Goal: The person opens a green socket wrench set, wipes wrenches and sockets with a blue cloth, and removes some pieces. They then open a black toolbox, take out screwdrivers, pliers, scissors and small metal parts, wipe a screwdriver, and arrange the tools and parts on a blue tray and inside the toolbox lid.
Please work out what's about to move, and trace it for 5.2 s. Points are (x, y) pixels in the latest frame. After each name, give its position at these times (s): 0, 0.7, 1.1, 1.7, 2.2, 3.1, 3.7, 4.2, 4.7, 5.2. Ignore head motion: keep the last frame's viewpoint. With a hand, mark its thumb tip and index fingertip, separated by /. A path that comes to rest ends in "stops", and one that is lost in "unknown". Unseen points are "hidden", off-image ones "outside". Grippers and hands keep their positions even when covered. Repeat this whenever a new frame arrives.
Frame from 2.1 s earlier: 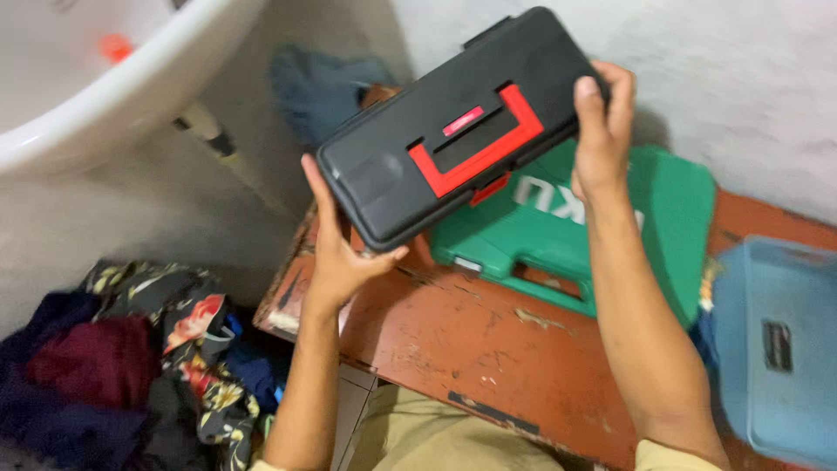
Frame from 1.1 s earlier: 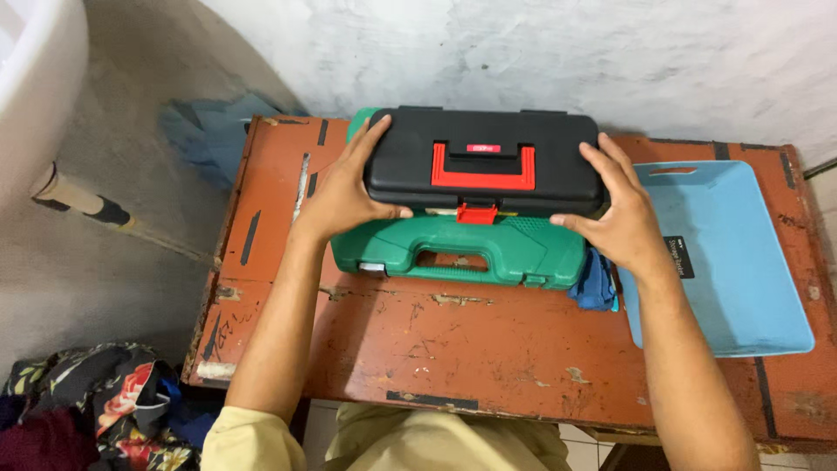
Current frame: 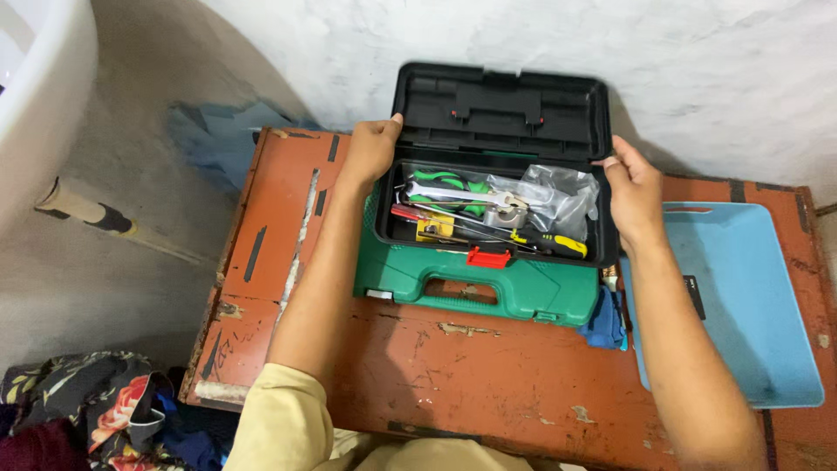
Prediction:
green-handled pliers and wrench bunch: (460, 194) (460, 194) (453, 199) (459, 197) (479, 177) (554, 133) (744, 284) (736, 286) (733, 287) (747, 294)
yellow and black screwdriver: (539, 239) (539, 239) (539, 239) (539, 239) (539, 239) (556, 216) (678, 298) (694, 315) (683, 322) (697, 319)
left hand: (397, 118)/(390, 150) (434, 178)/(444, 153) (421, 167)/(431, 146) (419, 162)/(431, 150) (412, 151)/(425, 137) (544, 220)/(536, 211) (707, 303)/(681, 305) (721, 314)/(692, 329) (702, 310)/(688, 314) (724, 302)/(698, 296)
right hand: (607, 160)/(607, 138) (483, 237)/(477, 186) (483, 240)/(479, 190) (486, 238)/(490, 203) (503, 220)/(496, 175) (542, 166)/(554, 135) (730, 306)/(751, 293) (741, 308)/(764, 305) (744, 315)/(769, 313) (758, 343)/(782, 331)

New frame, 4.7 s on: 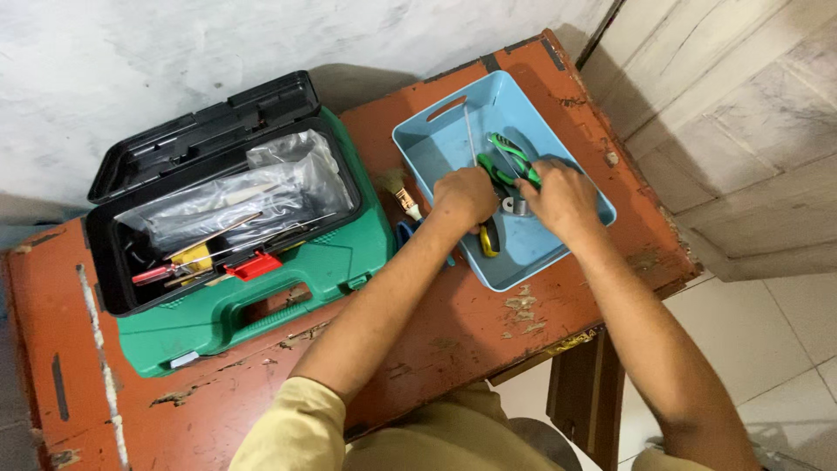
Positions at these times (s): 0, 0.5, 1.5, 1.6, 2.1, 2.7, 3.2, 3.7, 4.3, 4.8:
yellow and black screwdriver: (484, 216) (452, 159) stops
red-handled screwdriver and metal rods bunch: (186, 264) (186, 264) (186, 264) (186, 264) (186, 264) (186, 264) (186, 264) (152, 219) (169, 226) (179, 209)
left hand: (485, 199)/(480, 208) (489, 183)/(475, 189) (468, 214)/(468, 202) (411, 219)/(414, 210) (102, 263)/(98, 240) (60, 283)/(41, 244) (135, 262)/(139, 247) (111, 227)/(95, 217) (107, 241)/(93, 233) (135, 269)/(130, 257)
right hand: (519, 185)/(537, 173) (536, 203)/(547, 183) (532, 174)/(535, 164) (517, 162)/(518, 154) (219, 231)/(206, 222) (180, 263)/(186, 233) (175, 263)/(179, 230) (188, 253)/(182, 220) (220, 241)/(233, 228) (224, 236)/(232, 211)

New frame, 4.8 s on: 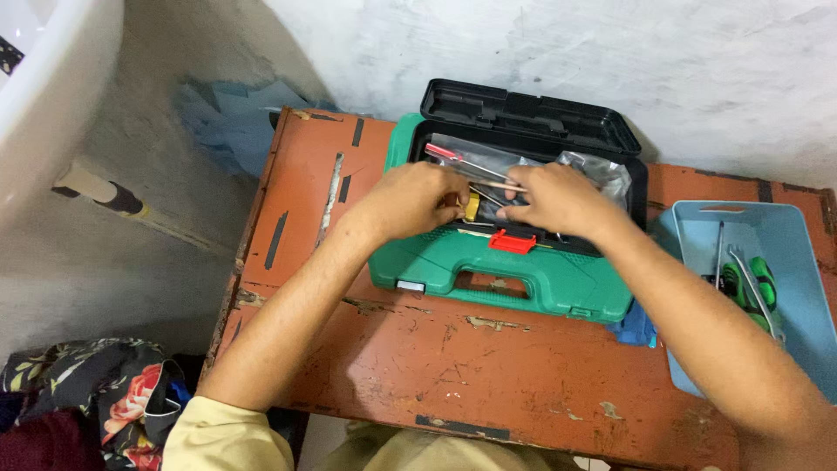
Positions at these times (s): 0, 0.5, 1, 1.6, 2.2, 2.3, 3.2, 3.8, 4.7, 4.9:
red-handled screwdriver and metal rods bunch: (471, 167) (533, 112) (546, 162) (551, 157) (472, 210) (468, 216) (804, 229) (758, 275) (760, 269) (743, 266)
small yellow packet: (469, 205) (469, 210) (458, 212) (456, 165) (440, 138) (430, 131) (652, 182) (739, 284) (711, 280) (710, 282)
left hand: (454, 208)/(461, 196) (464, 225)/(481, 199) (461, 231)/(477, 196) (481, 170)/(477, 150) (448, 125)/(438, 106) (439, 117)/(426, 101) (680, 167)/(689, 146) (745, 306)/(745, 274) (717, 302)/(707, 268) (716, 301)/(703, 269)
right hand: (505, 213)/(519, 195) (570, 163)/(573, 161) (583, 202)/(587, 200) (571, 202)/(585, 206) (507, 233)/(501, 228) (507, 234)/(506, 233) (810, 278)/(793, 274) (763, 299)/(755, 302) (764, 291)/(752, 298) (751, 289)/(738, 293)

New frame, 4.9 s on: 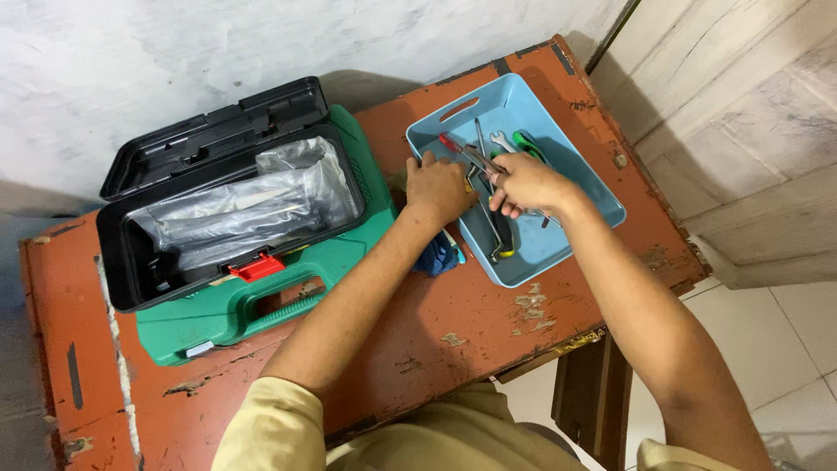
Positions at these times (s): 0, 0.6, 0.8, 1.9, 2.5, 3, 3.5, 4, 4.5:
red-handled screwdriver and metal rods bunch: (476, 161) (483, 172) (482, 176) hidden (478, 180) stops
small yellow packet: (468, 187) (475, 209) stops
small black metal parts: (160, 268) (160, 268) (160, 268) (160, 268) hidden hidden (114, 199) (332, 169) hidden
left hand: (478, 202)/(459, 178) (475, 202)/(462, 193) (463, 192)/(457, 187) (307, 206)/(317, 181) (168, 262)/(178, 244) (167, 291)/(162, 261) (106, 226)/(71, 195) (287, 208)/(265, 159) (474, 207)/(470, 191)
right hand: (492, 177)/(489, 185) (503, 181)/(508, 196) (497, 204)/(503, 188) (416, 183)/(414, 172) (227, 255)/(220, 236) (241, 234)/(220, 206) (223, 228)/(203, 201) (348, 199)/(345, 177) (519, 212)/(526, 196)

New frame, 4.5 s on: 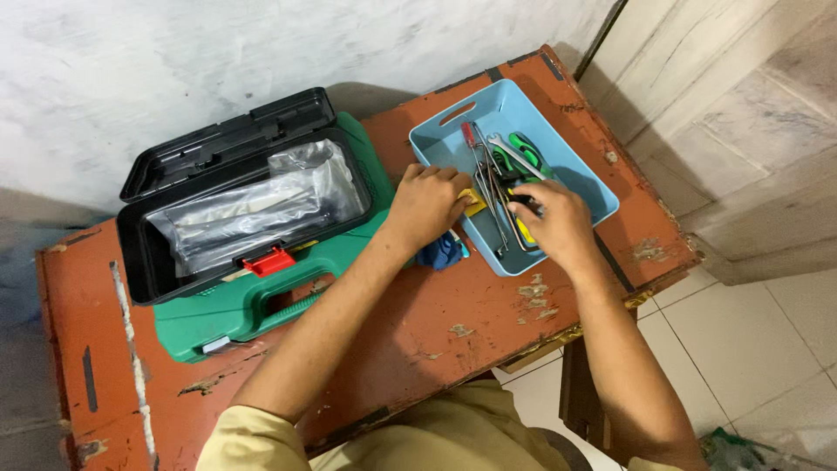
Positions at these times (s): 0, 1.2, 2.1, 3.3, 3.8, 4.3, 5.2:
long plastic bag of black cable ties: (238, 222) (262, 219) (220, 186) (144, 190) (171, 174) (287, 146) (511, 186)
metal flange bearing in plastic bag: (314, 165) (314, 165) (314, 165) (310, 211) (374, 135) (468, 137) (590, 170)
left hand: (470, 202)/(466, 187) (194, 241)/(182, 212) (153, 238)/(25, 185) (59, 225)/(39, 217) (91, 203)/(71, 191) (229, 151)/(214, 134) (509, 157)/(514, 153)
right hand: (513, 206)/(519, 190) (303, 202)/(285, 177) (259, 167)/(250, 161) (319, 229)/(302, 185) (383, 106)/(351, 102) (480, 128)/(471, 99) (611, 183)/(626, 152)

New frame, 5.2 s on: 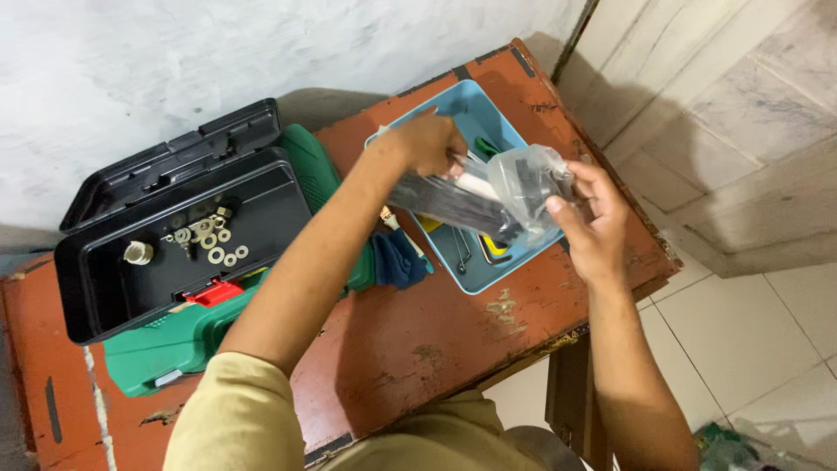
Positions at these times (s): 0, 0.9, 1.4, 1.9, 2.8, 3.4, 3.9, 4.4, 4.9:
long plastic bag of black cable ties: (458, 199) (428, 184) stops
metal flange bearing in plastic bag: (534, 183) (491, 179) (479, 189) (485, 185) (490, 167) (465, 169) stops
left hand: (454, 169)/(460, 164) (484, 228)/(465, 146) (470, 232)/(446, 155) (469, 230)/(453, 153) (392, 225)/(388, 189) (0, 310)/outside (28, 311)/(28, 285) (54, 304)/(60, 276) (61, 294)/(46, 265)
right hand: (549, 201)/(565, 166) (497, 200)/(509, 165) (497, 202)/(491, 178) (494, 199)/(501, 187) (461, 185)/(462, 167) (145, 270)/(119, 264) (188, 257)/(169, 240) (177, 256)/(175, 235) (163, 251)/(151, 240)

